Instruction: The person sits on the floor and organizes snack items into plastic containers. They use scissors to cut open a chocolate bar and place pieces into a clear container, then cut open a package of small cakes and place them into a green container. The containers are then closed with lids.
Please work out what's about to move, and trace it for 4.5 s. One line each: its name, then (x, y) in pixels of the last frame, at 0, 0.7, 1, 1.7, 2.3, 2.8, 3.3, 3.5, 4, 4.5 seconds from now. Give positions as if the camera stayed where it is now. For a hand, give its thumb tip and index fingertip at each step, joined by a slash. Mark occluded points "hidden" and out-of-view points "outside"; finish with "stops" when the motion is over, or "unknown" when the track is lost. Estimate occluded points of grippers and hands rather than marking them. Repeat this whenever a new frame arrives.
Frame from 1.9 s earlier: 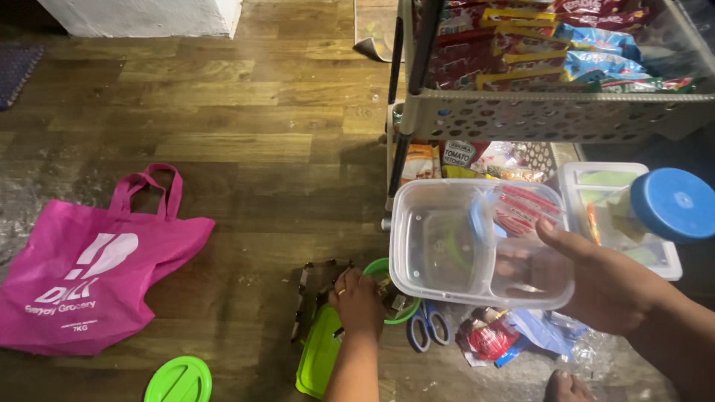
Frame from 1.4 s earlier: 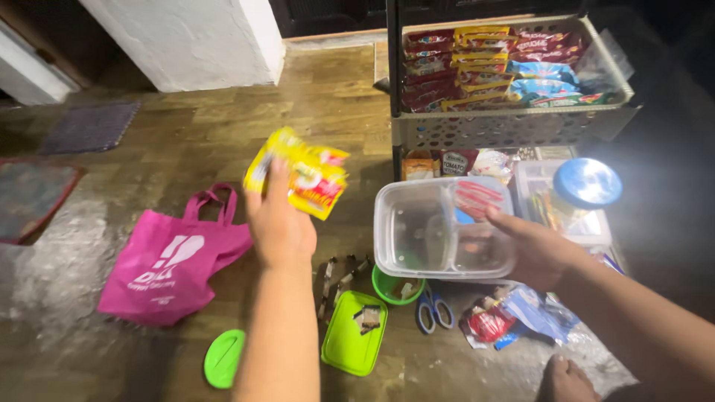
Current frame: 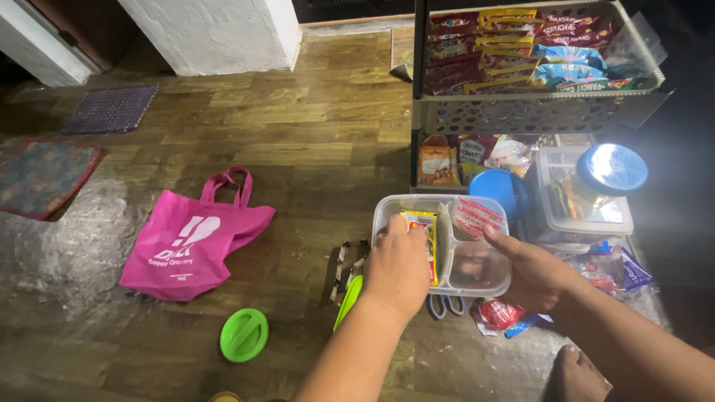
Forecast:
clear divided plastic container: (442, 245) (463, 215) (464, 216) (462, 216) (446, 228) (443, 239) stops
yellow oyster sauce packets: (419, 240) (433, 222) stops
clear packet of orange spice: hidden hidden hidden (334, 190) (378, 217) (395, 240) (401, 233) (412, 221) (417, 239) (431, 241)
left hand: (418, 248)/(415, 247) (408, 278)/(414, 264) (412, 274)/(406, 274) (285, 171)/(295, 163) (342, 195)/(333, 183) (386, 212)/(369, 201) (379, 201)/(369, 197) (381, 202)/(376, 200) (409, 217)/(400, 217) (426, 216)/(424, 221)
right hand: (491, 230)/(462, 234) (512, 206)/(484, 206) (514, 204)/(486, 214) (515, 204)/(483, 213) (496, 213)/(468, 215) (489, 223)/(465, 233) (487, 222)/(460, 224) stops

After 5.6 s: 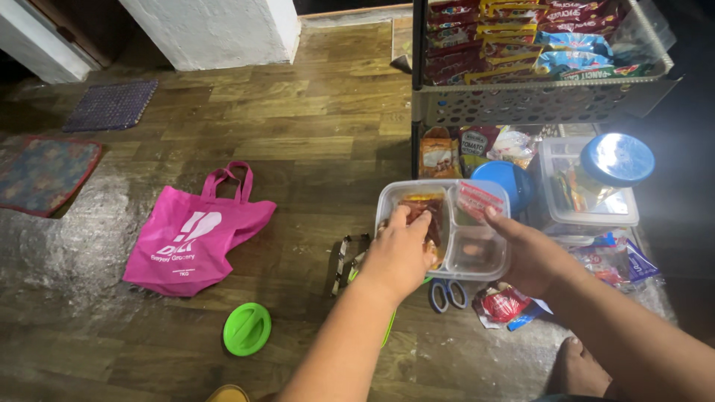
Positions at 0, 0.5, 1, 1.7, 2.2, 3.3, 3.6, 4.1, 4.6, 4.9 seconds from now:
clear divided plastic container: (444, 229) (447, 227) (448, 218) (390, 245) (408, 255) (409, 248) stops
clear packet of orange spice: (423, 223) (393, 247) stops
small bunch of black and beige sachets: (381, 297) (381, 297) (381, 297) (381, 297) (381, 297) (375, 288) (367, 284) (368, 223) (461, 235) (468, 227)
left hand: (432, 250)/(428, 214) (395, 222)/(385, 193) (389, 234)/(388, 222) (353, 262)/(357, 255) (377, 267)/(380, 261) (381, 294)/(361, 296) (372, 288)/(366, 294) (369, 236)/(360, 228) (461, 248)/(452, 233) (455, 244)/(450, 237)
right hand: (494, 213)/(465, 216) (497, 210)/(467, 229) (502, 201)/(466, 222) (479, 225)/(470, 230) (447, 289)/(451, 281) (434, 279)/(439, 273) (428, 256)/(433, 255) (445, 223)/(436, 220) (467, 240)/(464, 240) (476, 230)/(480, 231)

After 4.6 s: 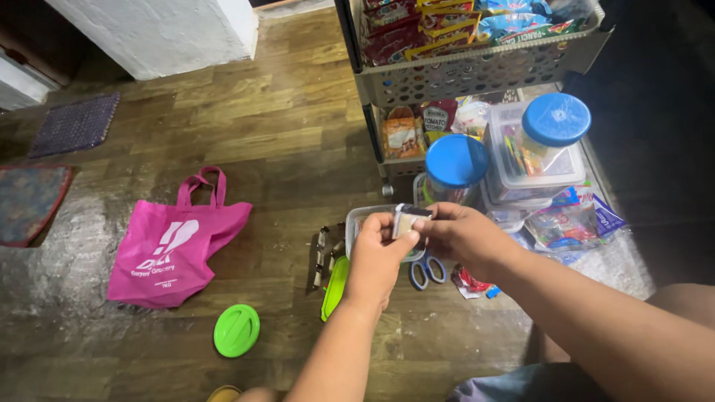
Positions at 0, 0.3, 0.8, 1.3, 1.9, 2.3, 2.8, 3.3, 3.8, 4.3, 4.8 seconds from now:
blue-handled scissors: (425, 265) (425, 265) (425, 265) (425, 265) (425, 265) (425, 265) (428, 279) (418, 272) (397, 238) (403, 219) (432, 227)
small bunch of black and beige sachets: (409, 220) (417, 211) (393, 250) (405, 235) (406, 241) stops
left hand: (415, 232)/(406, 218) (411, 227)/(407, 221) (386, 248)/(380, 243) (397, 234)/(396, 229) (412, 262)/(414, 253) (426, 305)/(426, 296) (430, 307)/(434, 304) (416, 303)/(415, 293) (421, 304)/(427, 294) (320, 252)/(320, 250) (329, 252)/(332, 246)
right hand: (422, 223)/(420, 222) (431, 211)/(436, 211) (449, 199)/(443, 203) (457, 195)/(451, 199) (460, 198)/(453, 202) (460, 200)/(449, 204) (461, 199)/(450, 204) (431, 249)/(444, 268) (411, 260)/(399, 267) (403, 237)/(409, 255) (424, 255)/(430, 256)

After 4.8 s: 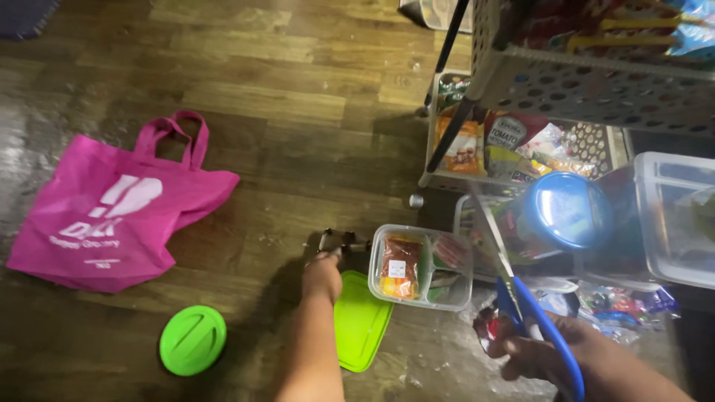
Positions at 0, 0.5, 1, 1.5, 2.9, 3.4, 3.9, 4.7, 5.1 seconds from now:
blue-handled scissors: (516, 293) (573, 306) (609, 375) (626, 389) (632, 401) (607, 323) (637, 287) (636, 291) (633, 285)
strip of black and beige sachets: (333, 246) (343, 249) outside outside outside (459, 294) (428, 259) (466, 261) (463, 259)
left hand: (331, 262)/(335, 253) (334, 225)/(333, 184) (517, 385)/(539, 271) (523, 385)/(559, 279) (532, 391)/(565, 278) (425, 247)/(408, 187) (421, 248)/(410, 212) (457, 284)/(456, 256) (432, 239)/(427, 225)
right hand: (509, 339)/(501, 330) (598, 351)/(552, 359) outside/(607, 385) outside outside (609, 365)/(608, 368) (631, 315)/(620, 356) (622, 321)/(609, 353) (623, 303)/(600, 342)

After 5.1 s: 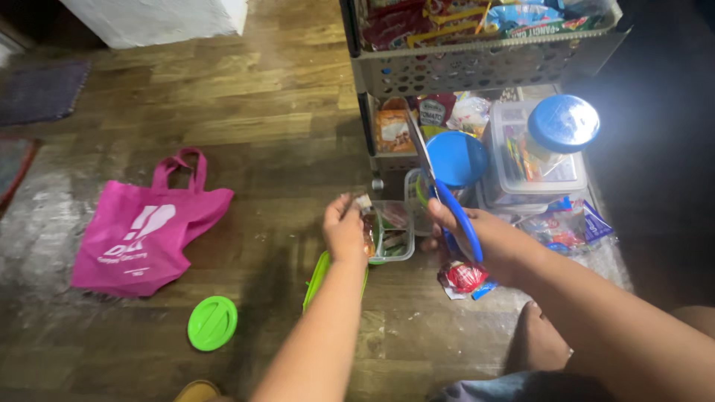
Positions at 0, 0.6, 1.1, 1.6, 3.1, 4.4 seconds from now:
blue-handled scissors: (441, 192) (424, 185) (459, 224) (448, 269) (462, 179) (451, 184)
strip of black and beige sachets: (361, 207) (401, 256) (342, 225) (355, 252) (360, 225) (362, 218)
left hand: (356, 203)/(352, 194) (393, 249)/(392, 224) (345, 235)/(345, 185) (350, 264)/(369, 211) (358, 230)/(359, 206) (366, 217)/(366, 214)
right hand: (434, 204)/(435, 236) (398, 234)/(398, 229) (479, 264)/(463, 252) (472, 297)/(480, 300) (458, 200)/(464, 233) (444, 204)/(451, 242)

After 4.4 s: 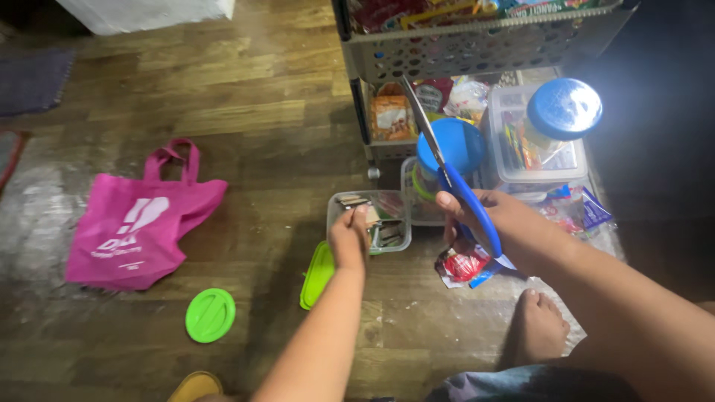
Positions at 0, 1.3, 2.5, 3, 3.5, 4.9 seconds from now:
blue-handled scissors: (450, 176) (441, 243) (439, 250) (438, 251) (446, 209) (444, 177)
strip of black and beige sachets: (361, 211) (336, 223) (345, 233) (344, 233) (304, 188) (358, 206)
left hand: (365, 210)/(366, 206) (340, 241)/(351, 183) (348, 250)/(366, 194) (349, 252)/(367, 197) (312, 188)/(300, 161) (360, 214)/(359, 203)
right hand: (443, 198)/(451, 236) (461, 265)/(465, 271) (455, 278)/(478, 281) (456, 281)/(479, 282) (448, 236)/(473, 249) (435, 203)/(457, 230)

